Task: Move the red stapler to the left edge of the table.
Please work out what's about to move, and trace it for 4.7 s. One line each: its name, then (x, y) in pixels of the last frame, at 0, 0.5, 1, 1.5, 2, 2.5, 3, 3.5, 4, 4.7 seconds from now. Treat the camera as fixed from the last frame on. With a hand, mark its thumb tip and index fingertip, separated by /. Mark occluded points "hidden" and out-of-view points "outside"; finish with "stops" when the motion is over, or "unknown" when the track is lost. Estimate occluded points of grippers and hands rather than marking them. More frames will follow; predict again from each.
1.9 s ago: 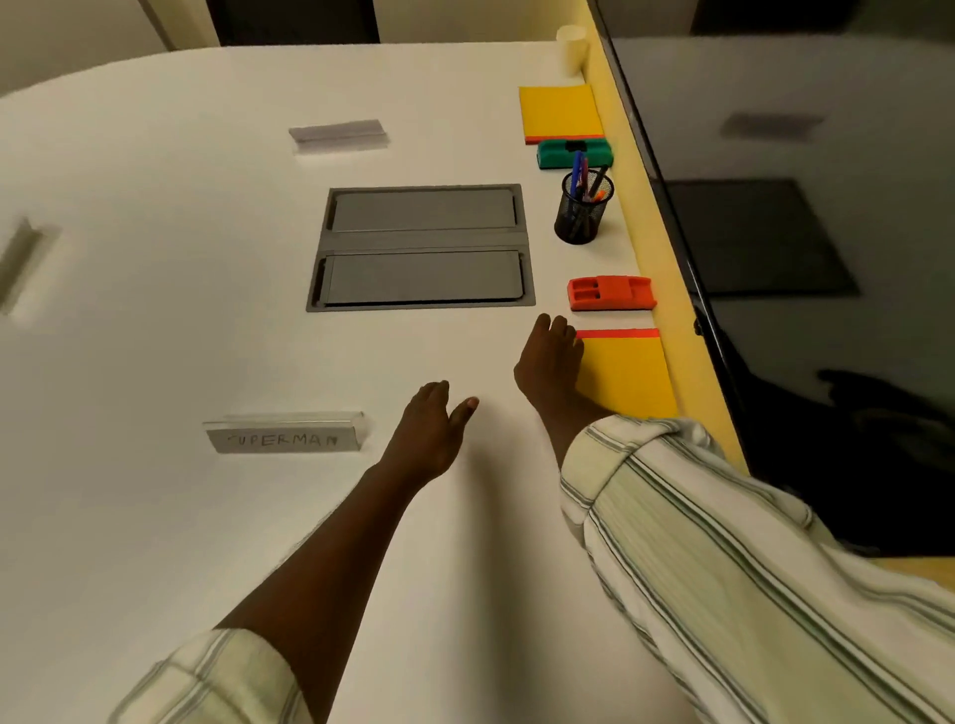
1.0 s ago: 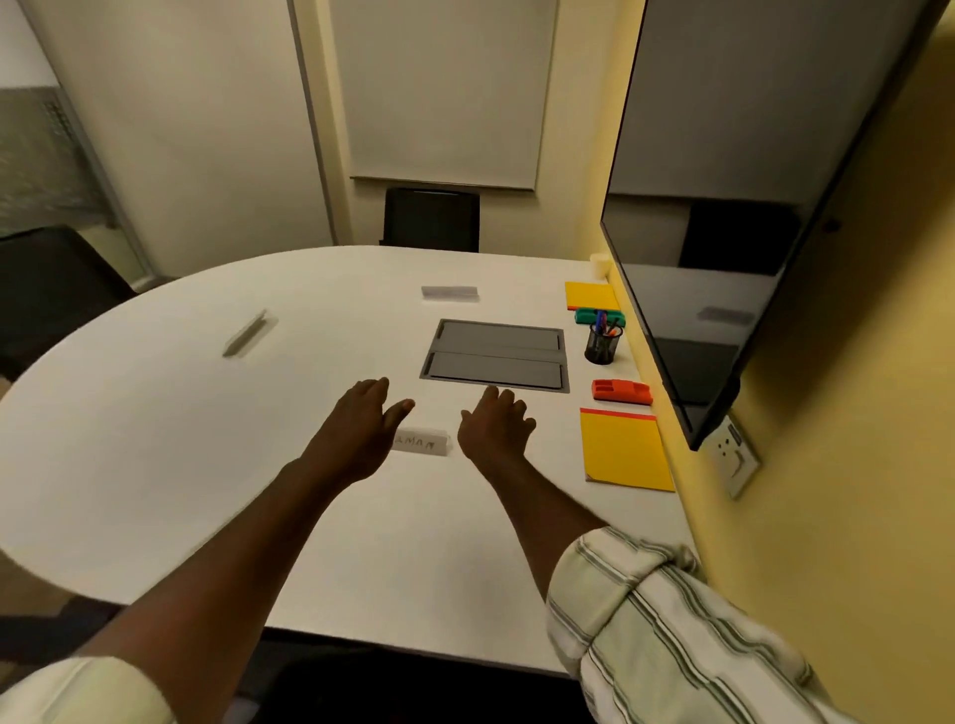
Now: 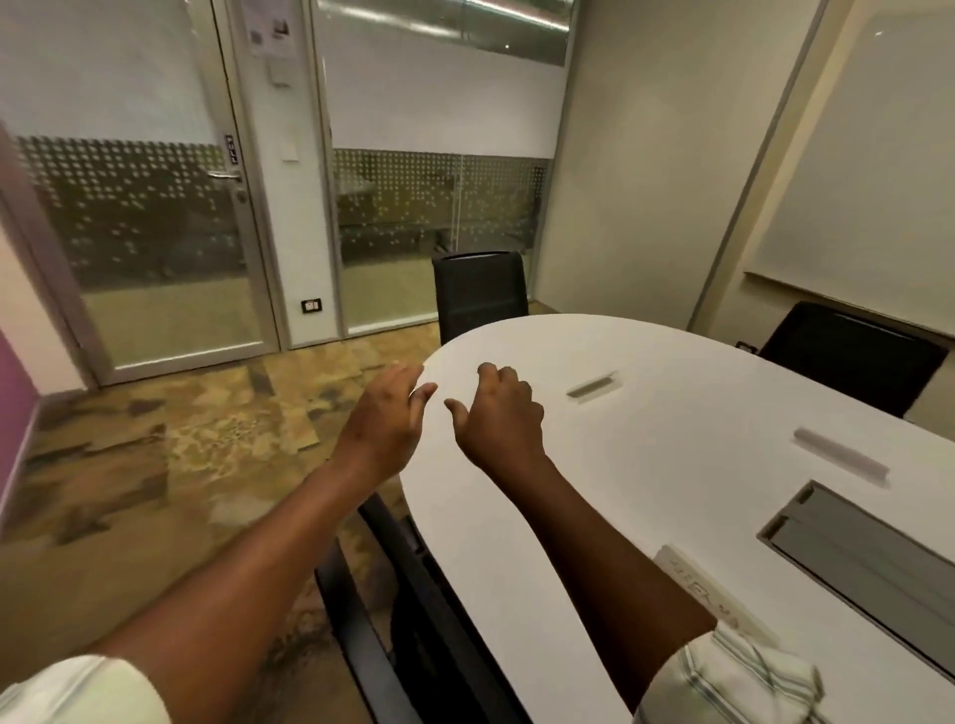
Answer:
left hand: (421, 379)/(417, 366) (247, 331)/(253, 312) (198, 316)/(200, 289) (252, 268)/(245, 247) (309, 225)/(310, 220) (353, 207)/(357, 204) (409, 205)/(413, 205) (474, 206)/(482, 208) (537, 217)/(546, 217) (627, 234)/(636, 237)
right hand: (444, 394)/(475, 369) (268, 325)/(301, 313) (205, 301)/(240, 286) (264, 254)/(288, 244) (316, 230)/(333, 221) (362, 218)/(378, 210) (416, 207)/(431, 205) (479, 209)/(493, 209) (542, 223)/(556, 223) (628, 238)/(641, 239)

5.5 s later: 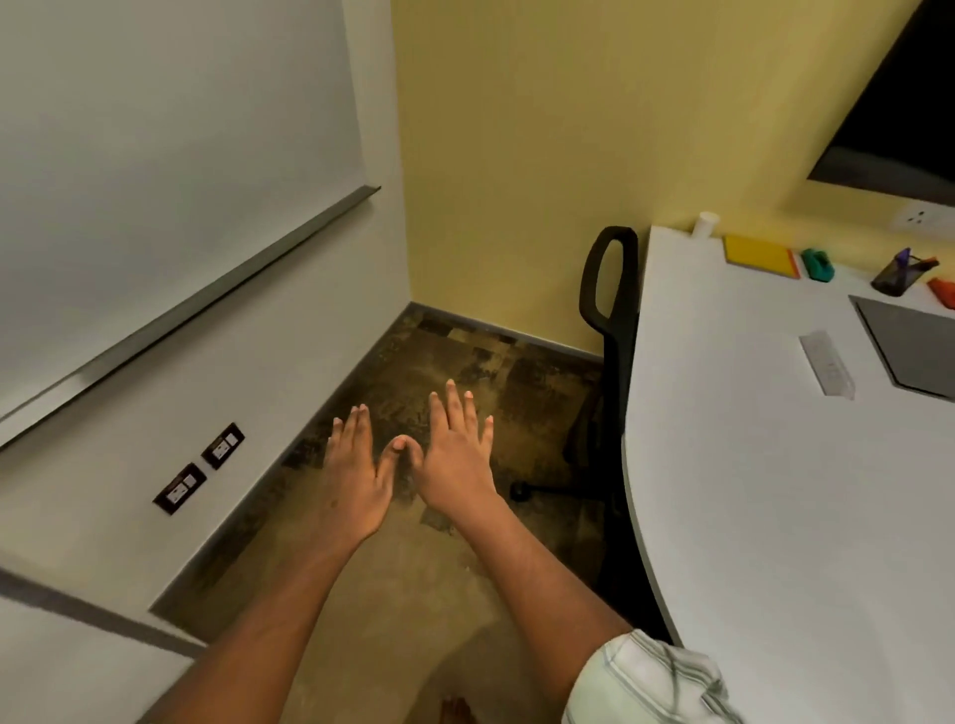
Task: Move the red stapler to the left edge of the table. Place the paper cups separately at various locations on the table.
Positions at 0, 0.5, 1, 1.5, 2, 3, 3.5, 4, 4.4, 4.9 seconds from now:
white paper cup: (704, 225) (704, 225) (704, 225) (704, 225) (704, 225) (704, 225) (706, 223) (707, 210) (698, 176) (669, 143)
left hand: (394, 442)/(360, 408) (391, 280)/(378, 275) (425, 206)/(426, 214) (493, 184)/(487, 176) (566, 178)/(568, 168) (678, 213)/(691, 202) (689, 227)/(702, 220) (694, 214)/(712, 203) (683, 183)/(702, 165) (656, 148)/(679, 132)
right hand: (403, 431)/(436, 390) (404, 292)/(432, 273) (436, 223)/(465, 217) (507, 187)/(530, 186) (583, 179)/(610, 180) (692, 207)/(722, 213) (695, 214)/(727, 216) (697, 202)/(722, 204) (681, 166)/(711, 166) (653, 125)/(682, 131)

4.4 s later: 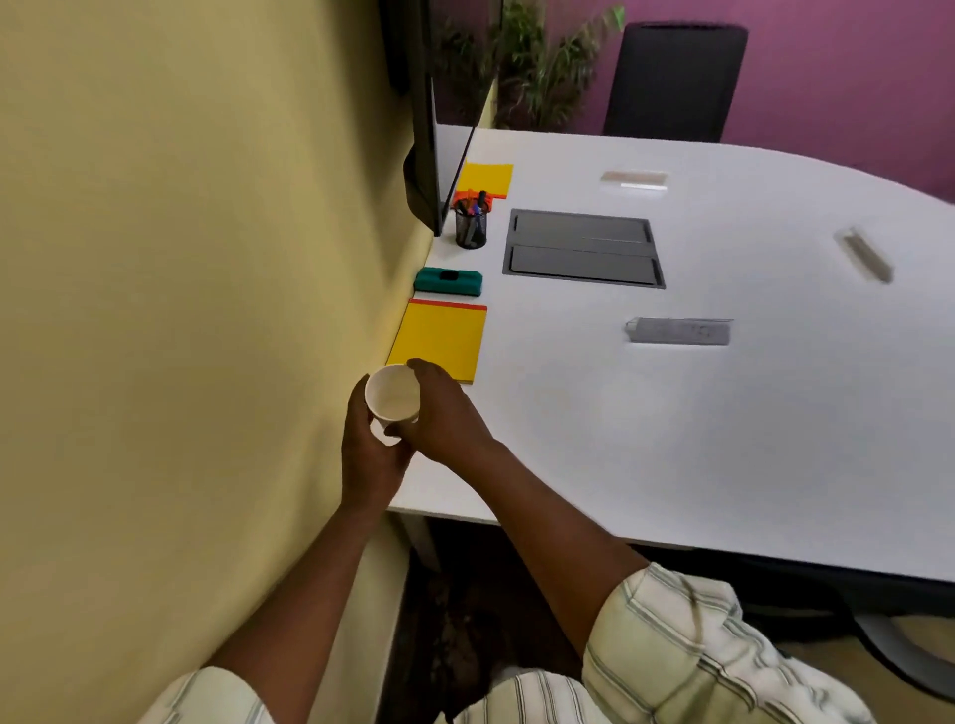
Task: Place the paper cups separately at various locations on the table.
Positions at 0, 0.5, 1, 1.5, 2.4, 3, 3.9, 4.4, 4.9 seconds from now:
white paper cup: (392, 399) (510, 472) outside outside outside outside (909, 266) (783, 318) (768, 326)
left hand: (420, 436)/(374, 383) (550, 526)/(498, 441) outside outside outside outside outside outside outside
right hand: (384, 434)/(406, 369) (488, 535)/(552, 436) outside unknown

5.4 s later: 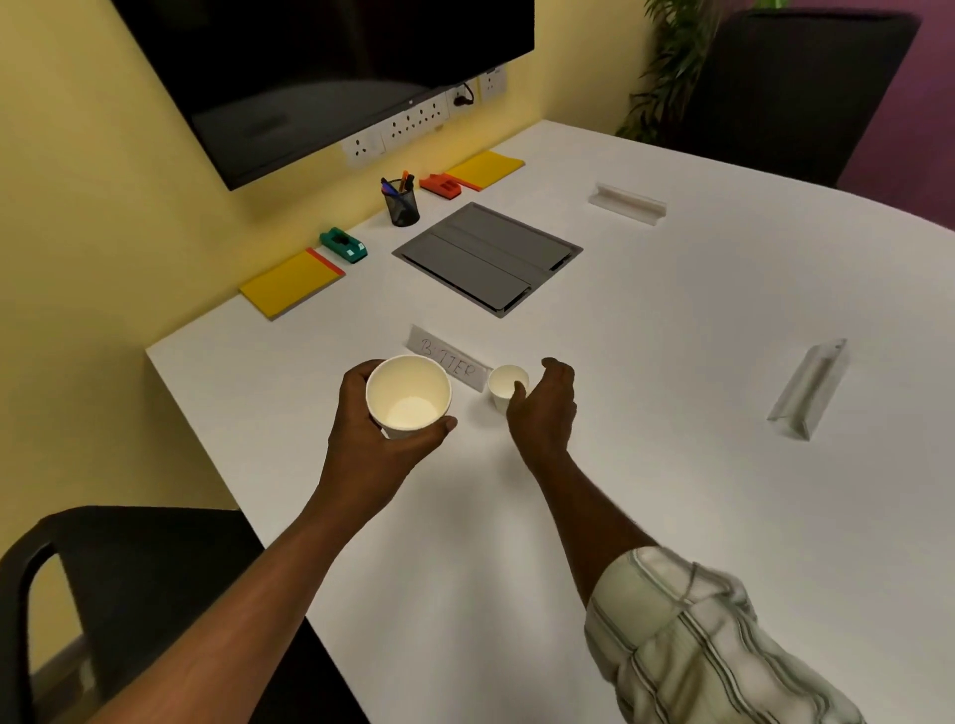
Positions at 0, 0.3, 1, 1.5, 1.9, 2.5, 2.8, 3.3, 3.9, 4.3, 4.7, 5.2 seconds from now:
white paper cup: (407, 397) (417, 445) outside hidden hidden hidden hidden hidden hidden outside outside outside
left hand: (452, 427)/(393, 363) (470, 486)/(404, 416) outside unknown
right hand: (519, 387)/(544, 364) (510, 399)/(517, 398) outside unknown

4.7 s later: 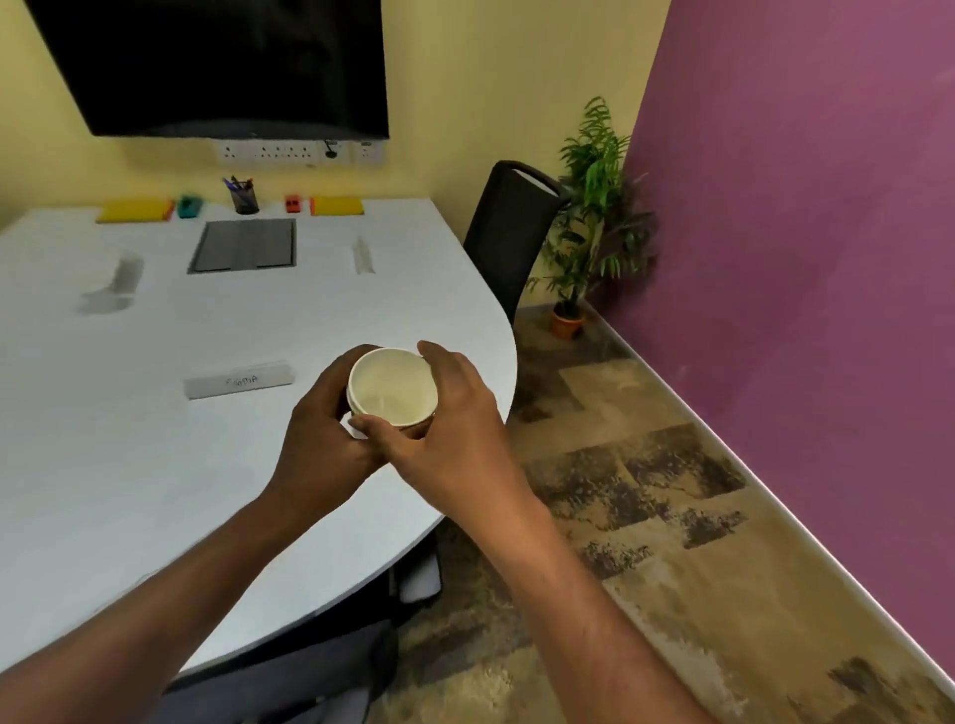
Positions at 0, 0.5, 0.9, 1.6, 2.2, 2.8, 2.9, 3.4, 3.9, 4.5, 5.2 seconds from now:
white paper cup: (392, 390) (442, 356) (391, 259) (323, 340) (305, 361) stops
white paper cup: hidden hidden (361, 317) (280, 294) (282, 302) (310, 281) (323, 277) (425, 266) (553, 213) (586, 166) (538, 124)
left hand: (423, 433)/(397, 357) (478, 381)/(462, 325) (398, 317)/(348, 301) (313, 290)/(253, 283) (313, 301)/(259, 295) (341, 280)/(289, 273) (351, 278)/(302, 265) (451, 260)/(421, 247) (552, 190)/(534, 199) (573, 157)/(582, 150) (534, 116)/(531, 110)
right hand: (360, 420)/(423, 339) (450, 370)/(458, 308) (396, 253)/(407, 224) (324, 342)/(328, 315) (313, 362)/(311, 337) (336, 319)/(334, 292) (345, 312)/(341, 285) (430, 286)/(425, 246) (552, 229)/(543, 193) (587, 182)/(577, 148) (541, 138)/(529, 111)

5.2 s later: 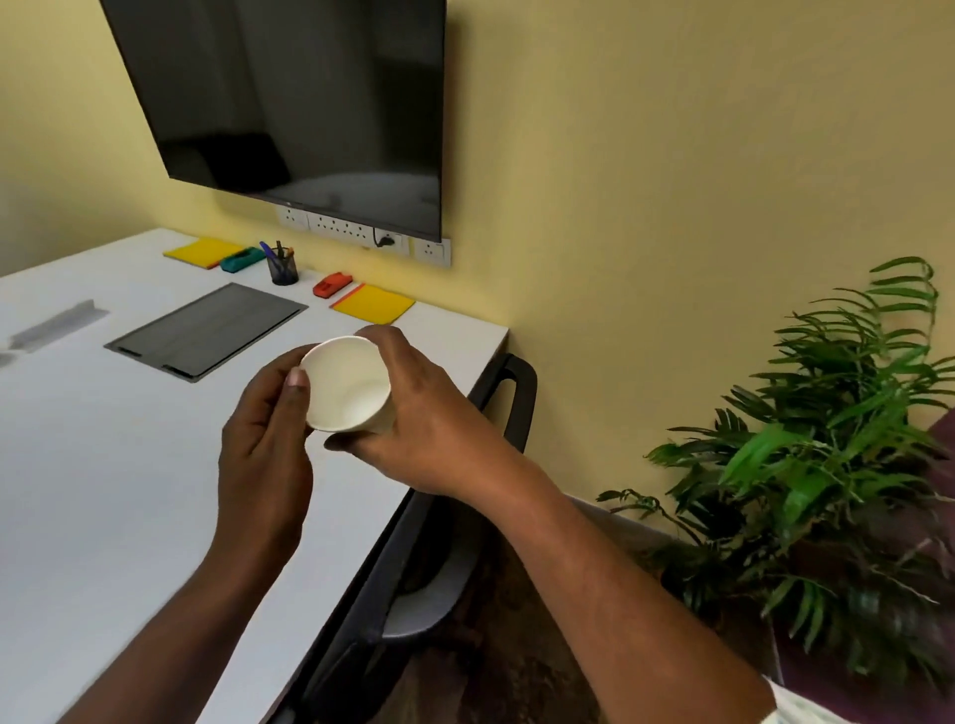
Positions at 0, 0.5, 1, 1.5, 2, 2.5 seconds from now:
white paper cup: (348, 387) (454, 322) (416, 234) (358, 264) (330, 324) (315, 347)
left hand: (302, 372)/(327, 344) (429, 321)/(442, 290) (365, 275)/(377, 286) (347, 292)/(324, 301) (346, 342)/(303, 340) (337, 359)/(298, 366)
right hand: (334, 436)/(364, 334) (460, 364)/(438, 284) (410, 257)/(414, 207) (349, 282)/(360, 251) (335, 338)/(329, 312) (321, 359)/(317, 334)

